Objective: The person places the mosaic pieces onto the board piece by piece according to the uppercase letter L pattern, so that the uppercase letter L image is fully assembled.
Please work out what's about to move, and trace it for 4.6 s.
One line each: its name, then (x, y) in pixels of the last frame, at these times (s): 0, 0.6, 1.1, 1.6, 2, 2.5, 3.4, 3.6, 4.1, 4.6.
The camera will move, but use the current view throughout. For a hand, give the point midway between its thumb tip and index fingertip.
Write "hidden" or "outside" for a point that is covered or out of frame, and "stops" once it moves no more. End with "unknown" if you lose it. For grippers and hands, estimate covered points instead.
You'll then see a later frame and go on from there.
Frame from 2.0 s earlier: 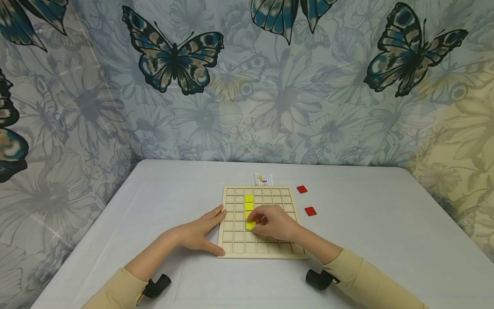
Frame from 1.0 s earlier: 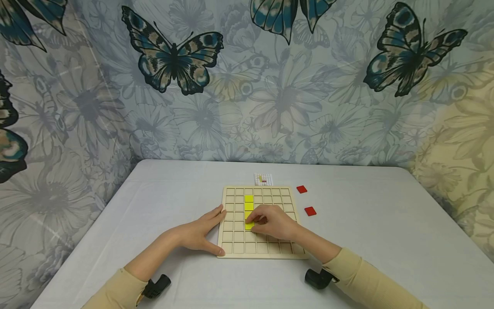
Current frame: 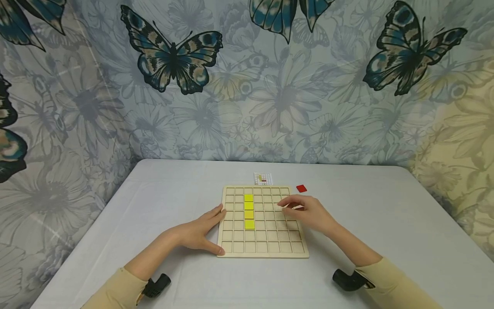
red square tile: (310, 210) (310, 210) (310, 210) (309, 211) (309, 211) (309, 211) (306, 209) (303, 209) (294, 212) (282, 217)
right hand: (288, 209) (312, 207) (318, 209) (317, 211) (317, 212) (317, 212) (313, 211) (311, 210) (302, 213) (290, 219)

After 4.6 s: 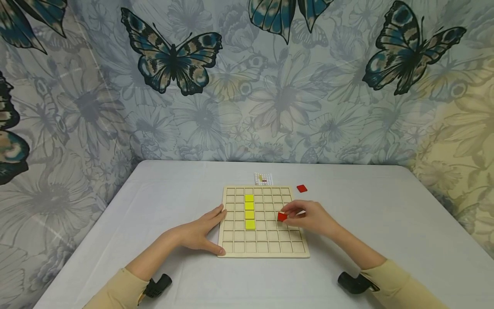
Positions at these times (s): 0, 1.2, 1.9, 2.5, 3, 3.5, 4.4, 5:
red square tile: (283, 217) (261, 224) stops
right hand: (291, 219) (268, 226) (267, 226) (269, 224) (279, 212) (295, 194) (310, 187) (311, 187)

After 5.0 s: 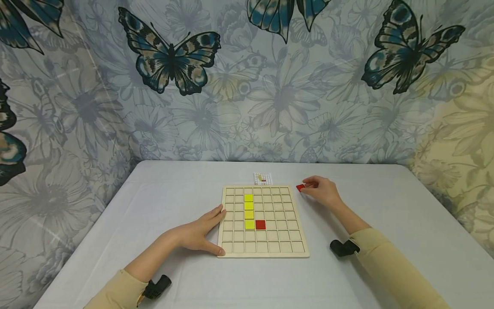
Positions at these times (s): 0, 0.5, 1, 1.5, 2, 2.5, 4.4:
red square tile: (301, 187) (301, 186) (301, 186) (301, 186) (300, 187) (297, 191) (273, 223)
right hand: (310, 186) (309, 187) (310, 187) (310, 187) (307, 188) (304, 192) (281, 225)

